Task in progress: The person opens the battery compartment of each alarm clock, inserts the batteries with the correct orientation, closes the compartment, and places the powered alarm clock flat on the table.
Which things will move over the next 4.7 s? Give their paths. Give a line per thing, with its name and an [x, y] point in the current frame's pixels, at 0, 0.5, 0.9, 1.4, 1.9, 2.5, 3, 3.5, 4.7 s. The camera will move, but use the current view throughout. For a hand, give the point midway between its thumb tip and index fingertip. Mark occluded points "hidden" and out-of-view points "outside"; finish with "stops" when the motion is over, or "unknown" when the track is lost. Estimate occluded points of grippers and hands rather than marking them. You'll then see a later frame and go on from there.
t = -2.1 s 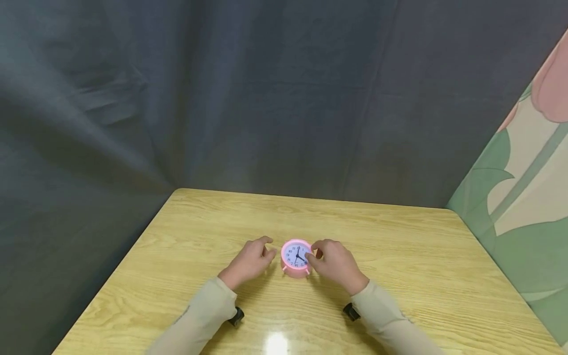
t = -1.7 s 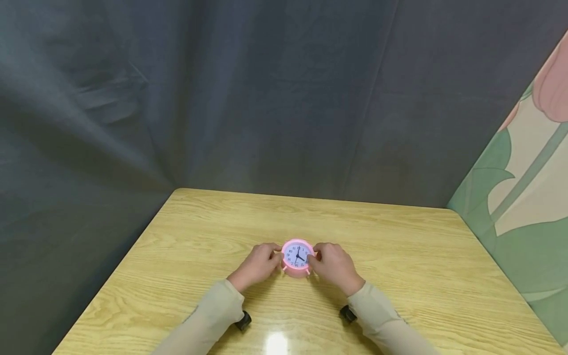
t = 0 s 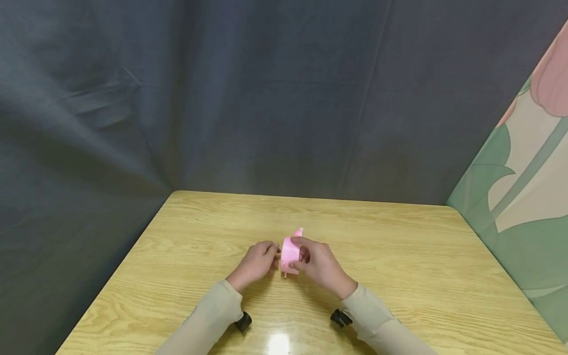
white battery cover: hidden hidden hidden hidden [283, 259] [285, 260] [284, 260] [284, 258] [316, 239]
left hand: [286, 250] [296, 242] [295, 245] [285, 244] [285, 254] stops
right hand: [298, 253] [296, 249] [299, 255] [296, 263] [295, 268] [296, 261] [294, 263] [301, 263] [329, 242]

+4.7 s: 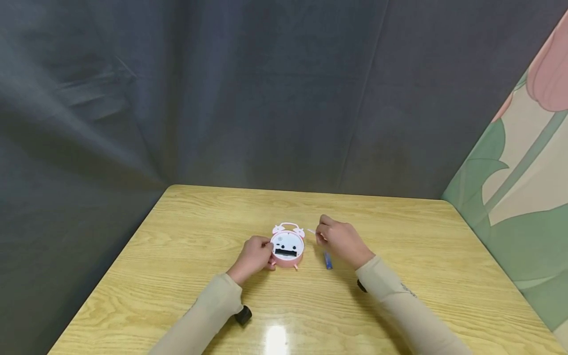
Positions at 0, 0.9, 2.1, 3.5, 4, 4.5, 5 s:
blue battery: [328, 260] [328, 260] [328, 263] [285, 252] [285, 253] hidden hidden
white battery cover: [313, 233] [332, 240] hidden [336, 243] stops
right hand: [326, 237] [344, 243] [328, 251] [291, 248] [292, 252] [289, 254] [294, 237]

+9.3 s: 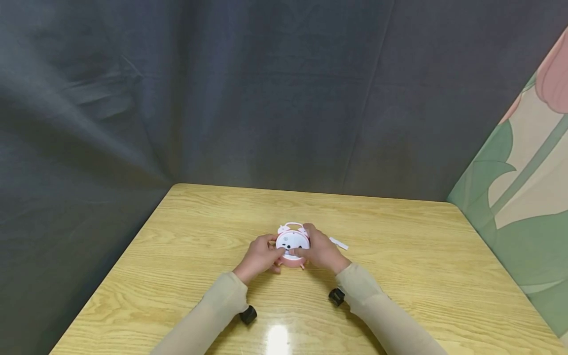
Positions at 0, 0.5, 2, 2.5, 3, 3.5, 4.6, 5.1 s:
white battery cover: [339, 244] [339, 244] [336, 242] [337, 242] [336, 241] [324, 237] [291, 252] [291, 252]
right hand: [303, 239] [307, 237] [344, 246] [346, 247] [346, 244] [334, 241] [303, 256] [302, 255]

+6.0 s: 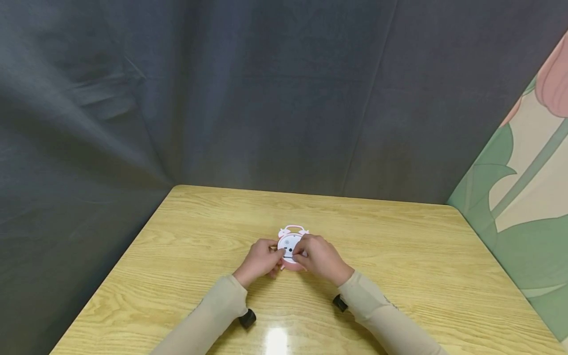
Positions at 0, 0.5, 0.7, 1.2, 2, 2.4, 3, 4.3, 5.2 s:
left hand: [291, 250] [292, 251] [294, 254] [294, 254] [294, 251] [294, 251] [286, 244] [286, 246] [283, 240]
right hand: [300, 258] [300, 257] [301, 257] [305, 250] [309, 247] [309, 247] [310, 248] [311, 247] [307, 241]

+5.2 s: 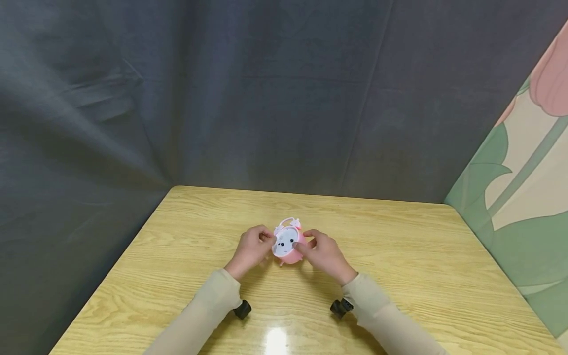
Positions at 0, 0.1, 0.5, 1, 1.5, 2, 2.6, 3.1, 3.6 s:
left hand: [281, 240] [285, 239] [294, 242] [293, 241] stops
right hand: [305, 241] [304, 241] [299, 243] [298, 248] [297, 246] [299, 251] [298, 254] [301, 250] [305, 245]

